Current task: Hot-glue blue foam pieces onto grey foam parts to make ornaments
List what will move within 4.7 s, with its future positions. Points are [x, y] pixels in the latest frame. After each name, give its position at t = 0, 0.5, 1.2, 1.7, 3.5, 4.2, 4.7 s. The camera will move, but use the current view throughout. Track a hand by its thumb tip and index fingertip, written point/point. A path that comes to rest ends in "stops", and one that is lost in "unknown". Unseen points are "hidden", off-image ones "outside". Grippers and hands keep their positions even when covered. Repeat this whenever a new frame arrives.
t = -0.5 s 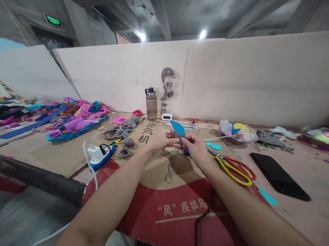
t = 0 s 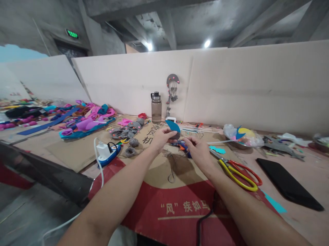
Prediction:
blue and grey foam ornament with string: [174, 129] [171, 125] [163, 122] [162, 122] [169, 124] [180, 129] [181, 130]
blue hot glue gun: [184, 145] [183, 145] [197, 128] [190, 128] [187, 139] [187, 147] [187, 147]
left hand: [179, 132]/[175, 133] [175, 127]/[172, 128] [168, 122]/[163, 124] [167, 122]/[161, 126] [173, 125]/[167, 128] [182, 133]/[177, 133] [185, 133]/[179, 134]
right hand: [183, 139]/[181, 143] [185, 148]/[187, 149] [194, 132]/[195, 132] [188, 136]/[188, 132] [187, 144]/[188, 145] [185, 135]/[187, 136] [189, 133]/[188, 135]

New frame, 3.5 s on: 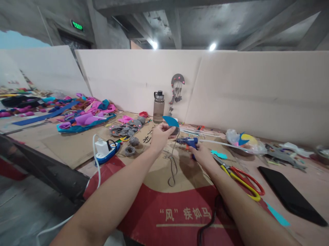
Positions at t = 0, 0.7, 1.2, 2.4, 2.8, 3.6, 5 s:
blue and grey foam ornament with string: [172, 124] [184, 131] [185, 132] [195, 135] [194, 136] [194, 139] [169, 116]
blue hot glue gun: [190, 142] [193, 151] [193, 151] [193, 151] [193, 151] [193, 151] hidden
left hand: [177, 126]/[170, 128] [186, 135]/[180, 135] [189, 135]/[182, 136] [193, 141]/[192, 140] [189, 140]/[187, 139] [186, 138]/[185, 139] [163, 118]/[162, 120]
right hand: [189, 147]/[189, 148] [189, 138]/[191, 138] [193, 136]/[191, 138] [191, 138]/[192, 141] [189, 139]/[189, 141] [191, 139]/[194, 143] unknown

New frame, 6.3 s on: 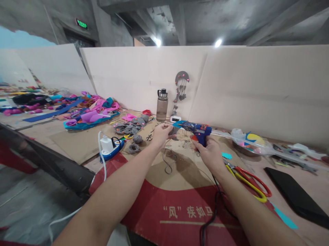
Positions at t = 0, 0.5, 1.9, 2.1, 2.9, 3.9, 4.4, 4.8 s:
blue and grey foam ornament with string: [176, 126] [179, 125] [180, 124] [180, 124] [178, 122] [193, 129] [195, 131] [196, 131]
blue hot glue gun: [199, 131] [197, 132] [198, 133] [198, 133] [199, 135] [195, 150] stops
left hand: [175, 125]/[172, 128] [178, 125]/[174, 128] [177, 124]/[173, 127] [176, 123]/[173, 126] [174, 121]/[171, 124] [187, 129]/[185, 129] [190, 130]/[187, 131] [190, 130]/[188, 132]

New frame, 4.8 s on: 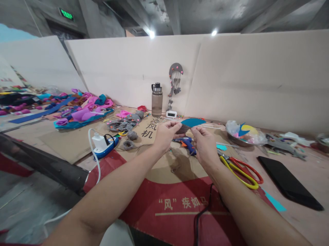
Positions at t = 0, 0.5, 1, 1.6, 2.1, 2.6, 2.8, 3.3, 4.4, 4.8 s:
blue and grey foam ornament with string: [190, 124] [191, 125] [188, 125] [187, 130] [184, 129] [186, 129] [186, 130] [185, 128] [169, 118] [158, 111]
left hand: [184, 123]/[182, 125] [186, 126]/[184, 126] [182, 124]/[181, 126] [187, 134]/[190, 135] [182, 135]/[183, 134] [184, 133]/[185, 133] [184, 135]/[184, 134] [186, 129]/[183, 132] [169, 117]/[168, 120] [159, 112]/[159, 114]

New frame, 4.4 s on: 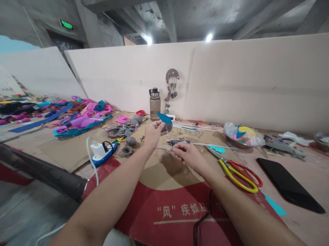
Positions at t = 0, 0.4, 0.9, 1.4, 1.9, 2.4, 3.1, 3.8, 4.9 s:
blue and grey foam ornament with string: [166, 122] [155, 116] [159, 120] [174, 127] [181, 131] [177, 128] [165, 120] [165, 119] [166, 118]
blue hot glue gun: [179, 143] [179, 143] [179, 143] [179, 143] [179, 143] [179, 143] [191, 130] hidden [186, 124]
left hand: [166, 121]/[165, 124] [156, 116]/[156, 119] [158, 120]/[158, 123] [174, 128]/[173, 131] [181, 132]/[180, 134] [177, 128]/[176, 131] [164, 121]/[164, 123] stops
right hand: [173, 148]/[175, 152] [167, 159]/[168, 161] [178, 141]/[186, 152] [184, 136]/[185, 136] [186, 134]/[188, 137] [191, 133]/[193, 138] [193, 143]/[193, 138] unknown

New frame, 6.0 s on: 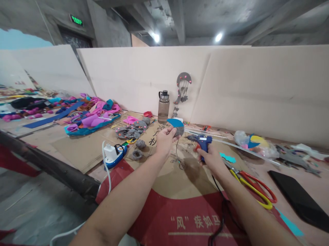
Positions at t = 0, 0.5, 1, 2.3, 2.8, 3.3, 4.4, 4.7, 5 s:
blue and grey foam ornament with string: [176, 126] [188, 132] [184, 130] [188, 134] [188, 134] [191, 135] stops
blue hot glue gun: [202, 140] [194, 152] stops
left hand: [177, 128]/[176, 129] [186, 135]/[187, 132] [184, 133]/[184, 133] [187, 136]/[187, 137] [185, 136]/[186, 137] [189, 137]/[188, 138] [195, 140]/[191, 142] [196, 141]/[193, 141] [193, 138]/[193, 140]
right hand: [196, 148]/[199, 147] [189, 143]/[195, 140] unknown

